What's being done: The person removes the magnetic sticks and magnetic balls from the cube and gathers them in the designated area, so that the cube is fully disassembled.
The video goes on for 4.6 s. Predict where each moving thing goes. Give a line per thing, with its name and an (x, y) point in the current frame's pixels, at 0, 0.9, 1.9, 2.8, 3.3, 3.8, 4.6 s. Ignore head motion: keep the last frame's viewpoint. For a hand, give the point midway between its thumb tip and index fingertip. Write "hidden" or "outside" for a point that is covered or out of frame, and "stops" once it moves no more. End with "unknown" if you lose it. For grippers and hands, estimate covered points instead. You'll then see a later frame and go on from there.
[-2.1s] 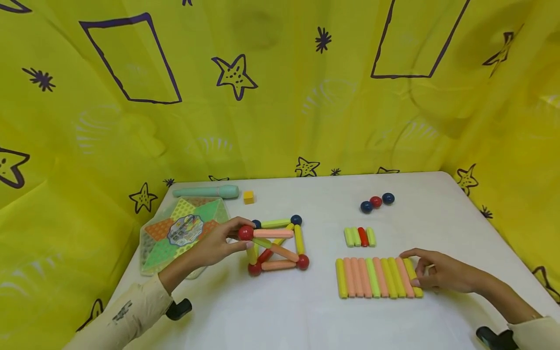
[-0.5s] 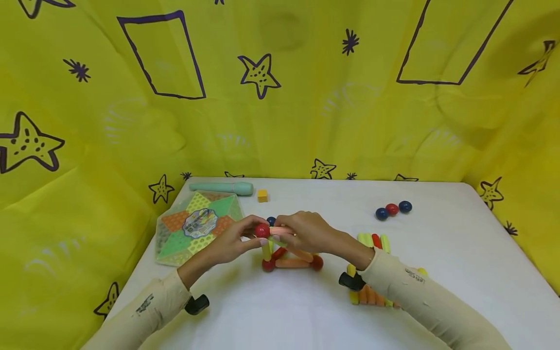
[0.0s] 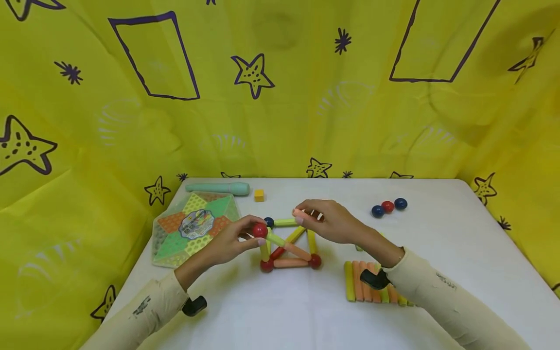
long pink magnetic stick: (304, 215) (395, 243) (443, 279) (430, 275) stops
right hand: (299, 220) (394, 240) (432, 270) (430, 265) (371, 245) (291, 249) (289, 251)

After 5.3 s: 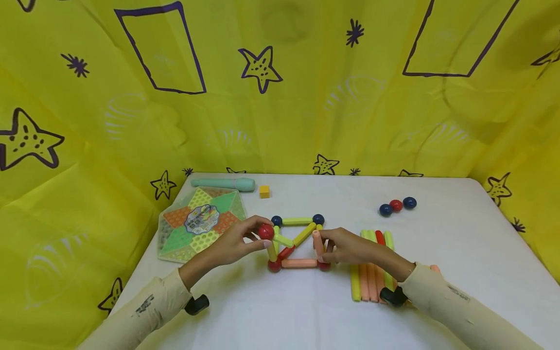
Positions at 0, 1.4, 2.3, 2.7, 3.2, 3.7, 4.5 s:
long pink magnetic stick: (318, 245) (410, 238) (456, 287) (455, 288) (451, 285) (447, 282) (446, 275)
right hand: (322, 255) (411, 234) (450, 277) (452, 272) (449, 275) (446, 265) (290, 249)

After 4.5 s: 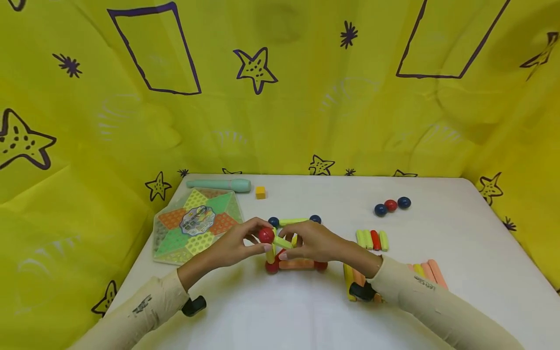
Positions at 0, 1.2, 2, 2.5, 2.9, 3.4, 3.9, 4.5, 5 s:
short light-green magnetic stick: (283, 243) (348, 233) (396, 236) (394, 240) stops
red magnetic ball: (266, 235) (268, 237) (266, 236) (266, 236) (266, 236) (266, 236) (266, 236) (270, 234) (305, 209)
left hand: (276, 239) (278, 242) (276, 241) (276, 241) (276, 244) (277, 259) (280, 262) stops
right hand: (286, 250) (345, 236) (392, 239) (393, 245) (393, 246) (388, 236) (291, 232) (271, 241) (306, 213)

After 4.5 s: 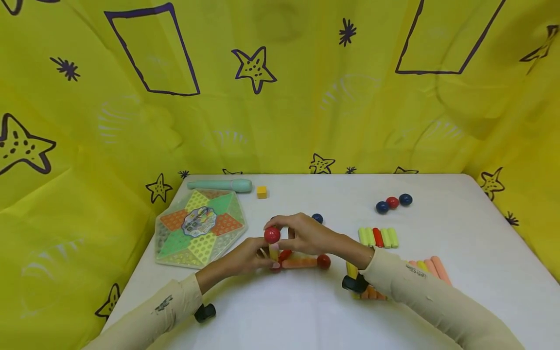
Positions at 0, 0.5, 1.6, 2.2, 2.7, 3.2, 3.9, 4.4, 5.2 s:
red magnetic ball: (272, 234) (307, 208) (423, 200) stops
long yellow magnetic stick: (274, 252) (273, 250) (273, 250) (273, 252) (273, 250) (272, 251) (279, 248) (281, 228) (399, 216)
right hand: (273, 241) (308, 212) (425, 200) (426, 200) (364, 207) (278, 255) (280, 255) (282, 236) (395, 213)

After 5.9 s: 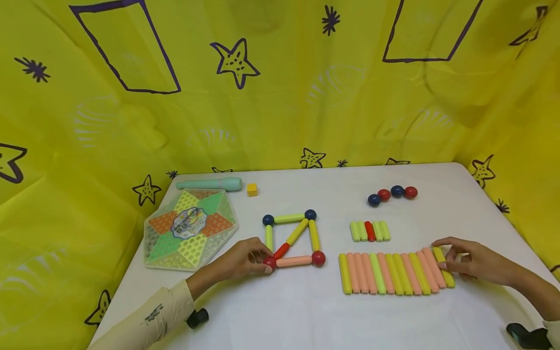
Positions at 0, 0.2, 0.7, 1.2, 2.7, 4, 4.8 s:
red magnetic ball: (318, 258) (318, 258) (318, 258) (318, 258) (311, 259) (420, 181) (424, 193)
right hand: (442, 257) (440, 258) (447, 249) (353, 253) (310, 264) (420, 185) (430, 194)

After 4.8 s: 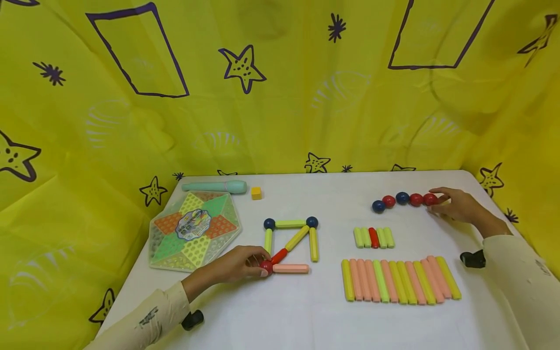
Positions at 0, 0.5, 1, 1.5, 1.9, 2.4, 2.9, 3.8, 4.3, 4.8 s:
long yellow magnetic stick: (314, 244) (314, 244) (314, 244) (316, 242) (319, 240) (325, 238) (329, 226) (362, 232) (455, 261) (458, 275)
right hand: (436, 201) (436, 187) (333, 220) (320, 234) (320, 232) (324, 230) (323, 227) (354, 223) (440, 249) (451, 262)

